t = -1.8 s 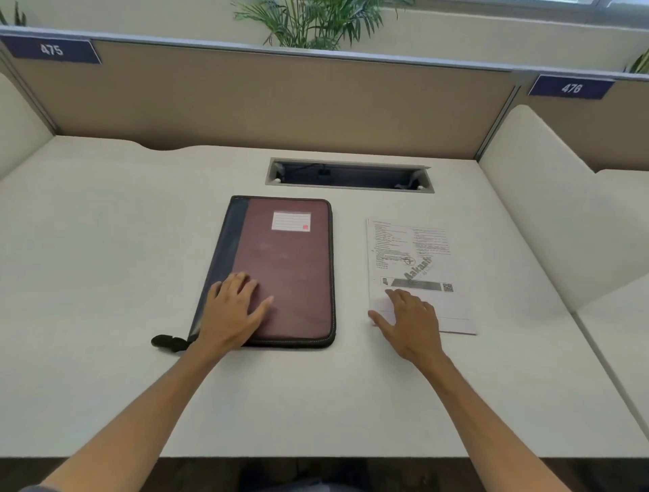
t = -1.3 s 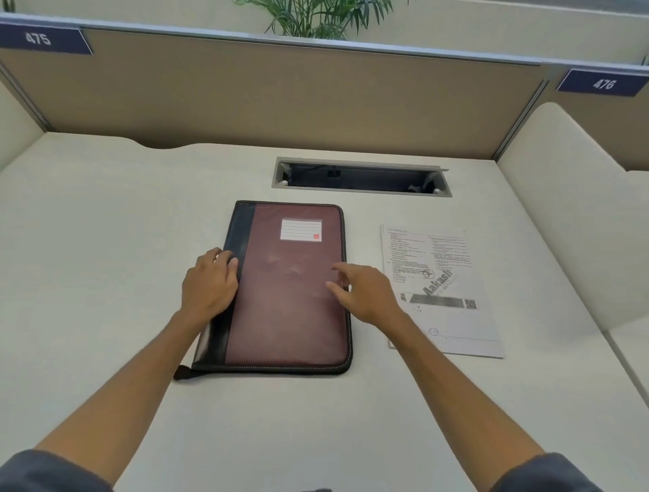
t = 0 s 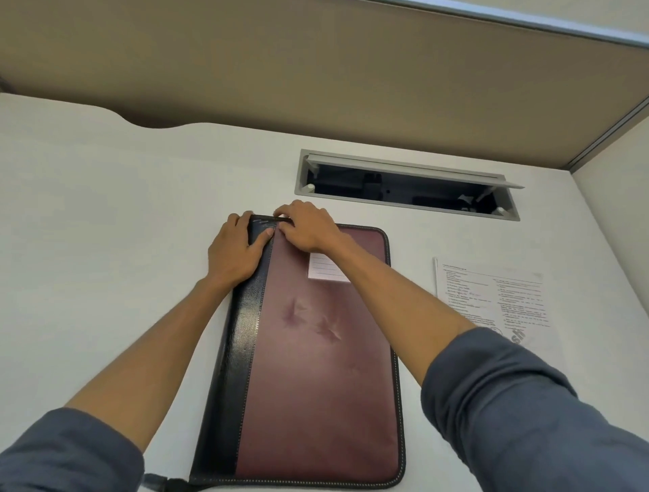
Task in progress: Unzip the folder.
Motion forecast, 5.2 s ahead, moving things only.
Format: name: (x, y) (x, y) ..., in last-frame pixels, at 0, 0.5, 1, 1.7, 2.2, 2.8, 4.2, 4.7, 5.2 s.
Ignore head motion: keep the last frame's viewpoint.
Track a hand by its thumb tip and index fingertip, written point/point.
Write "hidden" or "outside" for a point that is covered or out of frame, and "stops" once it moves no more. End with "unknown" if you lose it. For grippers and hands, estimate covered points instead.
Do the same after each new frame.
left hand: (269, 227)/(251, 212) (271, 229)/(241, 207) (269, 228)/(254, 210) (267, 228)/(253, 212) (266, 229)/(253, 214) (267, 229)/(254, 216) (332, 224)/(331, 224) (333, 227)/(332, 226) (376, 231)/(370, 232)
right hand: (282, 221)/(277, 213) (268, 213)/(247, 217) (268, 211)/(259, 214) (308, 209)/(309, 218) (343, 213)/(340, 221) (361, 216)/(358, 220) (389, 227)/(384, 227) (404, 254)/(402, 261) (395, 249)/(391, 247)

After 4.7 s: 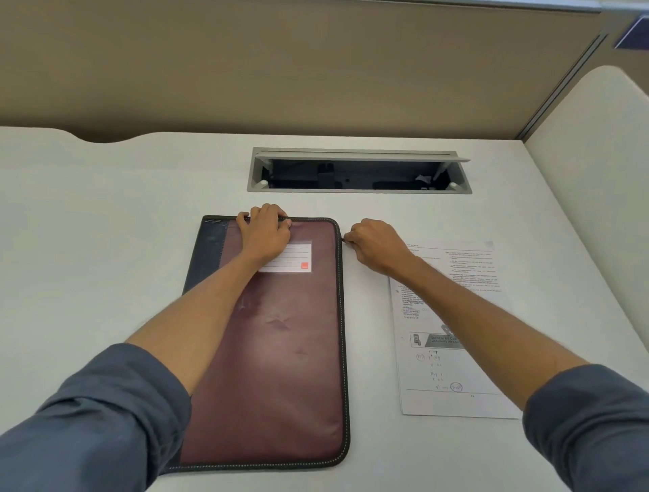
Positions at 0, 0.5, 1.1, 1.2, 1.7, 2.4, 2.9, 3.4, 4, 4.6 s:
maroon zip folder: (260, 335) (259, 334) (257, 333) (257, 332) (258, 334) (260, 334) (261, 336) (260, 339) (255, 352) (254, 358)
left hand: (284, 218)/(284, 218) (324, 218)/(322, 219) (325, 219)/(326, 219) (324, 220)/(325, 219) (326, 219)/(325, 220) (327, 315)/(346, 317) (330, 316)/(340, 327) (325, 317)/(341, 329) (336, 406)/(343, 406) (336, 405)/(344, 412)
right hand: (354, 236)/(354, 244) (343, 232)/(342, 232) (347, 267)/(346, 273) (348, 278)/(346, 283) (355, 336)/(351, 337) (354, 350)/(351, 352) (361, 378)/(358, 388) (366, 452)/(363, 461) (360, 475)/(357, 489) (279, 490)/outside

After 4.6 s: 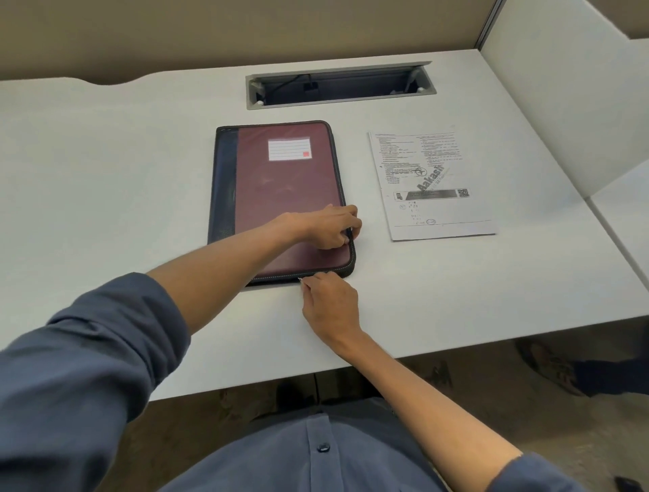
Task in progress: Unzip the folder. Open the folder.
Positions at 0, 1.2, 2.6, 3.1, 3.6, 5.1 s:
left hand: (342, 235)/(349, 241) (259, 236)/(241, 193) unknown
right hand: (309, 287)/(308, 296) (282, 286)/(280, 293) (254, 292)/(257, 309) unknown

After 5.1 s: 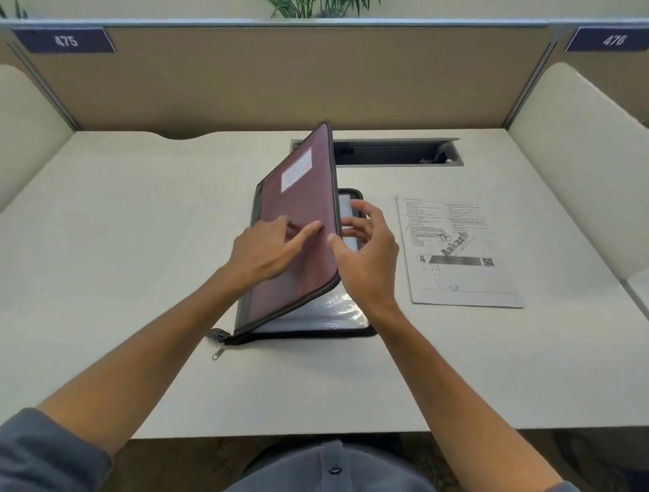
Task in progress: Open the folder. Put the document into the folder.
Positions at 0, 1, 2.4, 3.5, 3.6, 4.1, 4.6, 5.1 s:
maroon zip folder: (299, 254) (250, 251) (255, 271) stops
left hand: (317, 220)/(294, 230) (168, 169)/(172, 132) (189, 266)/(160, 255) (418, 275)/(402, 255) (430, 279)/(414, 254) (435, 294)/(420, 264) (434, 295)/(419, 264) (431, 290)/(419, 261)
right hand: (330, 231)/(352, 201) (296, 298)/(314, 271) (341, 302)/(354, 273) (485, 269)/(523, 262) (481, 273)/(517, 268) (475, 276)/(513, 270) (484, 250)/(492, 258) (505, 253)/(497, 245)

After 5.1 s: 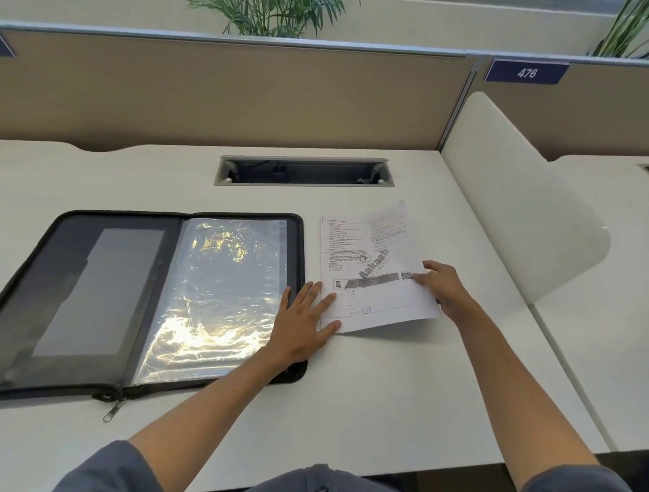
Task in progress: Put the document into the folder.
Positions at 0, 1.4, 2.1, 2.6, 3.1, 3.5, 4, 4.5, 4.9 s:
printed paper document: (373, 267) (302, 214) (277, 220) (329, 209) (383, 217) (388, 223) (345, 225) (341, 216) (337, 203)
left hand: (337, 319)/(331, 288) (246, 227)/(254, 223) (208, 137)/(234, 142) (280, 204)/(290, 201) (328, 232)/(338, 224) (334, 236)/(344, 231) (301, 229)/(308, 224) (242, 239)/(229, 219) (241, 244)/(223, 234)
right hand: (415, 279)/(409, 270) (341, 244)/(336, 224) (323, 250)/(317, 225) (367, 248)/(366, 230) (413, 260)/(413, 234) (412, 256)/(409, 250) (370, 251)/(368, 243) (368, 240)/(366, 231) (359, 225)/(358, 217)

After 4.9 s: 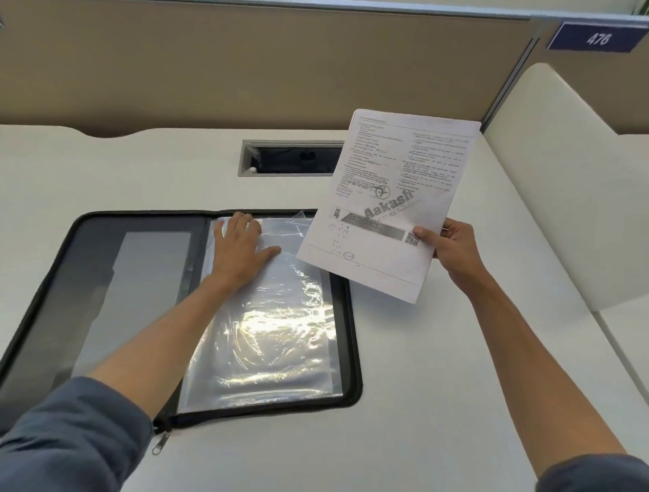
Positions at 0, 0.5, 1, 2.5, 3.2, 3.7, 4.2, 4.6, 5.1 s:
printed paper document: (388, 204) (367, 168) (334, 121) (261, 133) (271, 136) (265, 148) (278, 113) (281, 118) (277, 139)
left hand: (277, 247)/(256, 235) (275, 242)/(262, 239) (279, 219)/(270, 228) (283, 212)/(289, 212) (253, 217)/(261, 220) (234, 216)/(235, 219) (270, 218)/(269, 222) (283, 222)/(287, 223) (279, 226)/(281, 226)
right hand: (417, 231)/(414, 220) (390, 199)/(389, 190) (354, 157)/(353, 152) (291, 157)/(291, 157) (300, 162)/(300, 158) (294, 168)/(295, 163) (302, 145)/(301, 140) (301, 151)/(303, 149) (301, 163)/(301, 160)

